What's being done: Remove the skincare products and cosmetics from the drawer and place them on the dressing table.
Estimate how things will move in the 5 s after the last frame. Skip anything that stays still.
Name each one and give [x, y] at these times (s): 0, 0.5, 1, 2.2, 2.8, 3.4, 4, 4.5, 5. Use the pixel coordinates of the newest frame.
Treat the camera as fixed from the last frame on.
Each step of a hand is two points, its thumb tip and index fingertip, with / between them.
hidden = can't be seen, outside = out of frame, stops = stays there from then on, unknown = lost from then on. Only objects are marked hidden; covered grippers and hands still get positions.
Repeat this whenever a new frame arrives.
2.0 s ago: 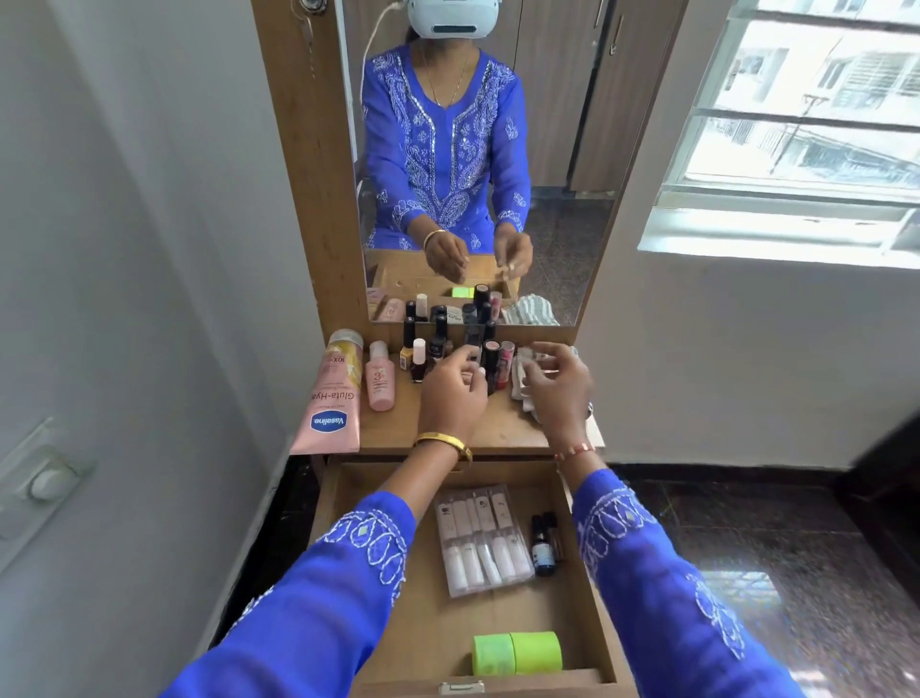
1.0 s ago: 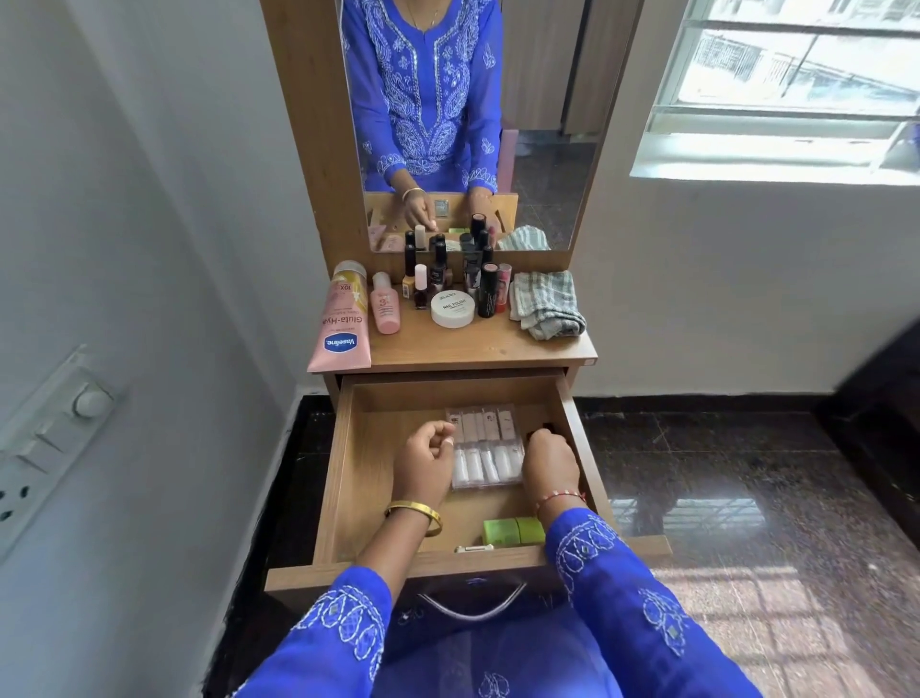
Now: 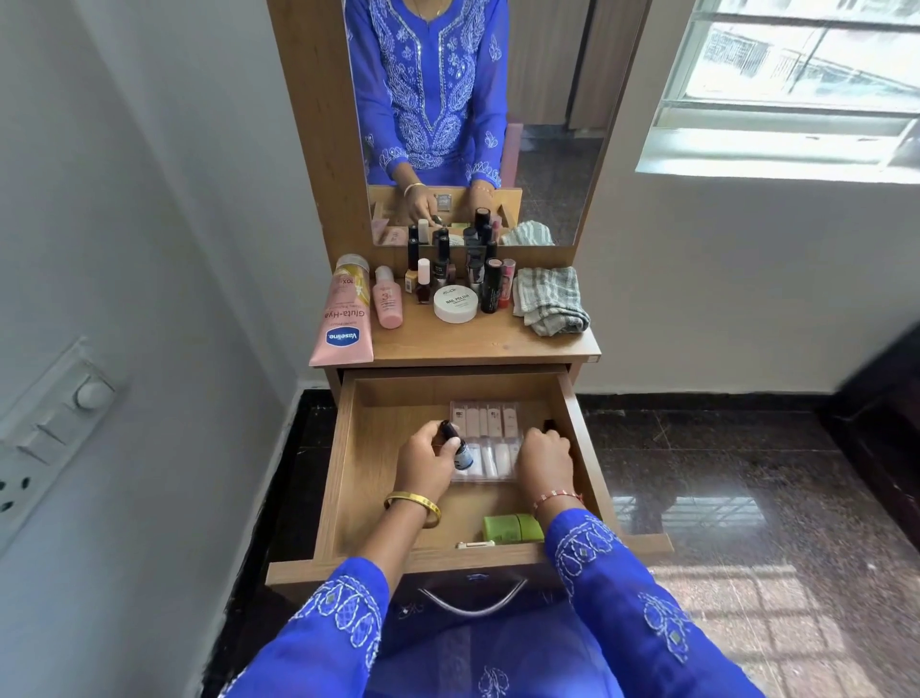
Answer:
dark bottle with black cap and white label: [456, 448] [455, 448] [459, 447] [416, 288] [413, 289] stops
small brown vial with black cap: [551, 427] hidden hidden [427, 290] [426, 290] hidden hidden hidden hidden
left hand: [451, 440]/[456, 435] [450, 439]/[455, 435] [458, 441]/[460, 435] [408, 292]/[417, 279] [401, 282]/[404, 258] [418, 343]/[431, 330] [436, 454]/[441, 443] [434, 471]/[445, 471] [439, 476]/[436, 466]
right hand: [541, 446]/[535, 440] [547, 453]/[543, 445] [520, 424]/[528, 430] [436, 273]/[425, 271] [439, 270]/[428, 272] [486, 348]/[482, 352] [504, 452]/[526, 452] [493, 452]/[507, 452] [500, 472]/[508, 465]

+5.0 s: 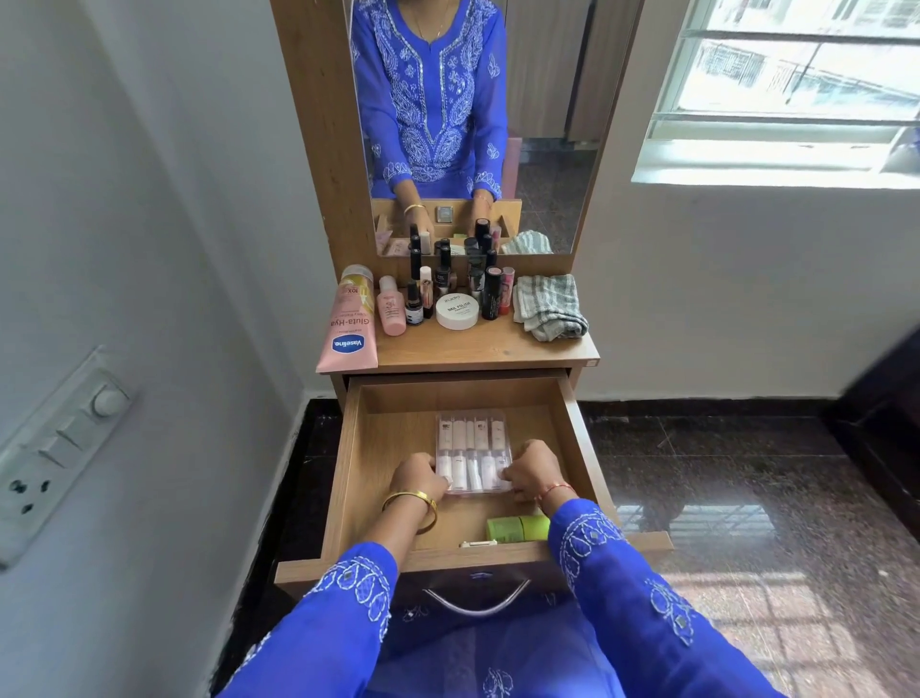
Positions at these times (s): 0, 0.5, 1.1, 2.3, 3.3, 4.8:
clear plastic case of artificial nails: [473, 452] [473, 456] [471, 459] [459, 369] [495, 356] [496, 356]
lime green cylindrical container: [519, 528] [519, 528] [519, 528] [519, 528] [519, 528] [462, 470]
left hand: [443, 480]/[440, 470] [435, 484]/[438, 469] [443, 472]/[435, 483] [430, 374]/[436, 380] [466, 368]/[460, 365] [441, 441]/[448, 460]
right hand: [503, 476]/[511, 468] [508, 480]/[510, 470] [491, 463]/[507, 469] [482, 377]/[483, 380] [528, 351]/[534, 361] [459, 449]/[462, 443]

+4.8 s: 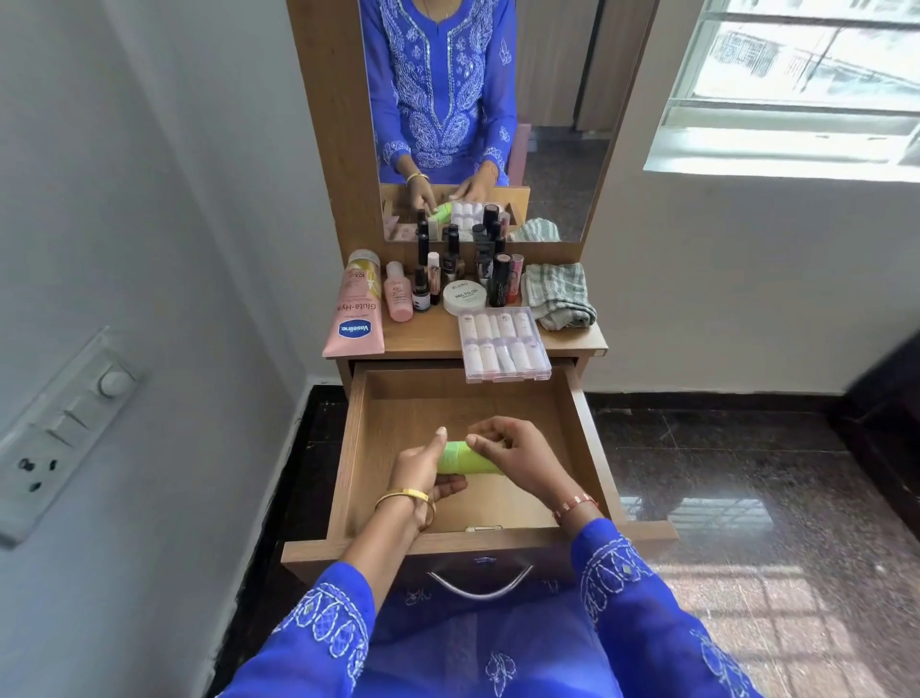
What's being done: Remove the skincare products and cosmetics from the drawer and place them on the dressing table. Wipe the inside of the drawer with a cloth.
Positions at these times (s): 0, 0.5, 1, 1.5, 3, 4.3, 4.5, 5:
clear plastic case of artificial nails: [503, 344] [503, 344] [503, 344] [503, 344] [503, 344] [509, 327] [511, 327] [497, 331]
lime green cylindrical container: [467, 458] [460, 445] [441, 390] [436, 303] stops
green and white checked cloth: [559, 295] [559, 295] [559, 295] [559, 295] [560, 286] [564, 282] [566, 276] [519, 300]
left hand: [447, 428]/[454, 447] [435, 423]/[445, 432] [403, 392]/[419, 378] [415, 327]/[423, 314] [497, 325]/[509, 317] [528, 357]/[532, 318] [528, 355]/[534, 321] [477, 280]/[520, 298]
right hand: [465, 437]/[468, 431] [464, 430]/[470, 434] [438, 387]/[454, 373] [439, 295]/[434, 261] [554, 317]/[549, 299] [584, 311]/[577, 285] [585, 305]/[581, 277] [523, 348]/[520, 309]

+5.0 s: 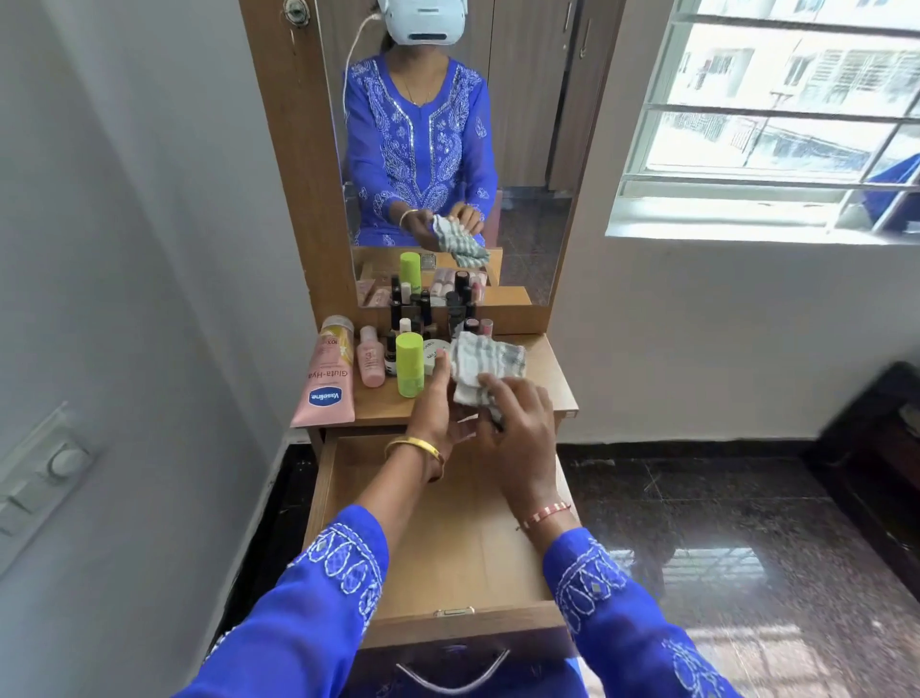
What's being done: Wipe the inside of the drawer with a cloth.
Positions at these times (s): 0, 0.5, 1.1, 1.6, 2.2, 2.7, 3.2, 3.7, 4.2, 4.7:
green and white checked cloth: [486, 370] [479, 398] [428, 521] [442, 545] [450, 494] [390, 495] [482, 504] [403, 458] [357, 516] [341, 514]
left hand: [444, 351]/[487, 367] [447, 438]/[471, 404] [331, 488]/[350, 479] [345, 505]/[361, 490] [316, 519]/[307, 480] [316, 521]/[309, 482] [317, 516]/[307, 480] [320, 518]/[312, 483] [323, 516]/[315, 482] [313, 523]/[316, 489]
right hand: [490, 417]/[487, 379] [466, 407]/[479, 381] [449, 530]/[436, 506] [457, 548]/[451, 518] [458, 488]/[467, 480] [390, 509]/[402, 465] [502, 480]/[518, 469] [418, 462]/[439, 440] [355, 516]/[349, 490] [348, 509]/[343, 489]

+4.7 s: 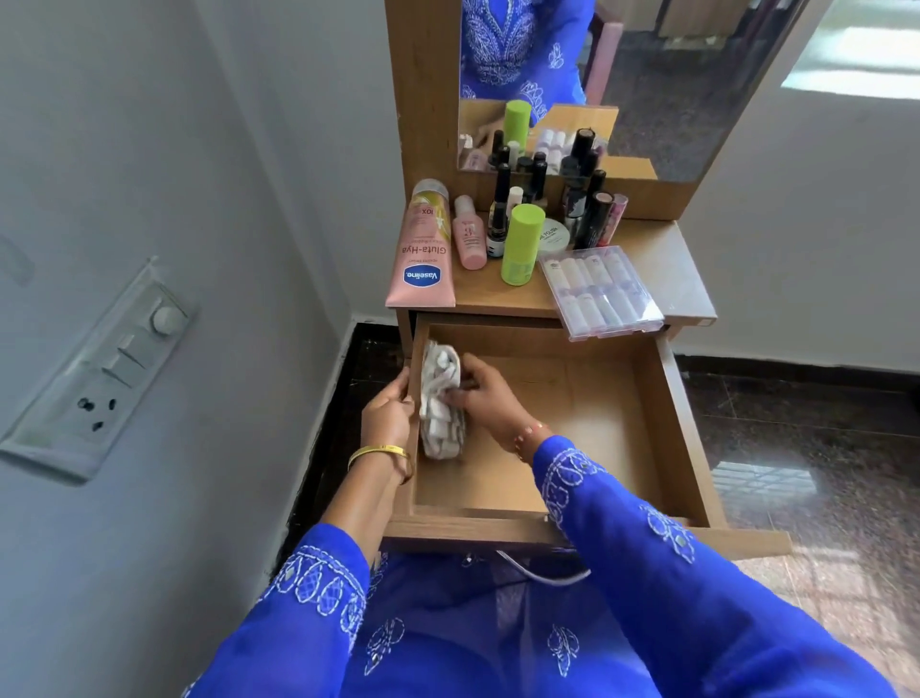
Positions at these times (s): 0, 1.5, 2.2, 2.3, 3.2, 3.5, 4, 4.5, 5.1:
green and white checked cloth: [441, 402] [447, 416] [457, 487] [465, 488] [532, 491] [642, 470] [633, 407] [633, 386] [612, 424]
left hand: [408, 405]/[409, 372] [411, 405]/[411, 371] [405, 406]/[405, 366] [405, 406]/[404, 366] [461, 406]/[483, 384] [460, 408]/[480, 384] [458, 410]/[475, 389] [456, 409]/[474, 388] [449, 399]/[469, 377]
right hand: [445, 397]/[438, 375] [439, 409]/[438, 395] [452, 480]/[438, 476] [465, 482]/[451, 480] [527, 487]/[531, 489] [606, 458]/[606, 454] [620, 407]/[620, 404] [615, 377]/[612, 373] [636, 397]/[625, 385]

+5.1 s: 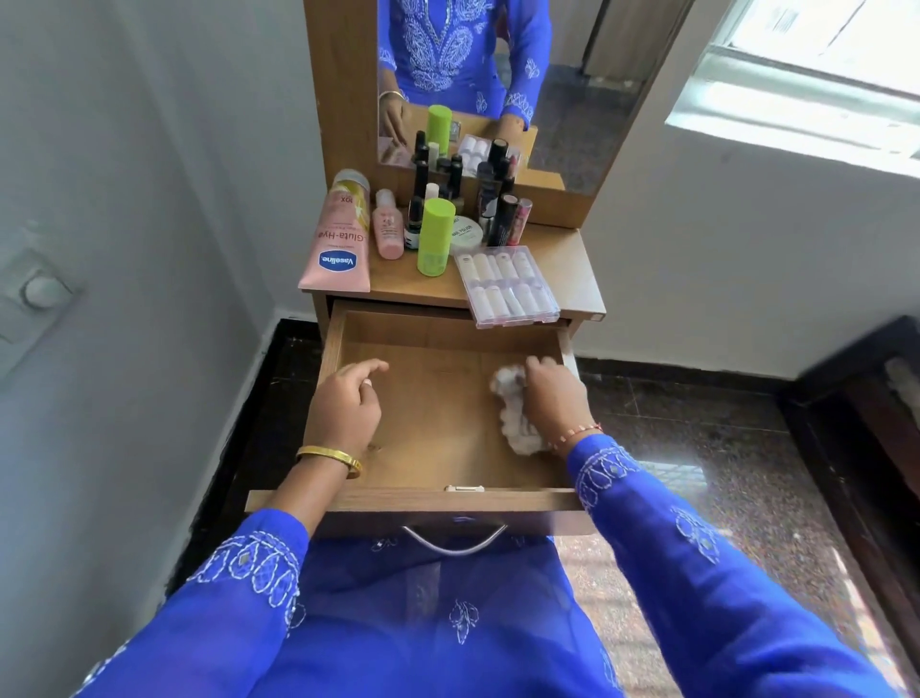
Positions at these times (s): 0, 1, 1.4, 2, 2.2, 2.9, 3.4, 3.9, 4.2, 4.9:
green and white checked cloth: [517, 409] [376, 417] [371, 460] [506, 385] [487, 403] [414, 414] [488, 464] [397, 474] [517, 474] [454, 474]
left hand: [361, 381]/[383, 361] [327, 388]/[314, 354] [326, 384]/[311, 353] [327, 386]/[313, 353] [325, 386]/[311, 352] [323, 384]/[313, 354] [323, 390]/[312, 353] stops
right hand: [539, 383]/[530, 373] [363, 409]/[364, 381] [352, 414]/[351, 384] [518, 377]/[526, 349] [489, 390]/[512, 364] [407, 424]/[425, 376] [508, 460]/[503, 461] [368, 475]/[374, 481] [502, 471]/[517, 475] [425, 463]/[438, 472]

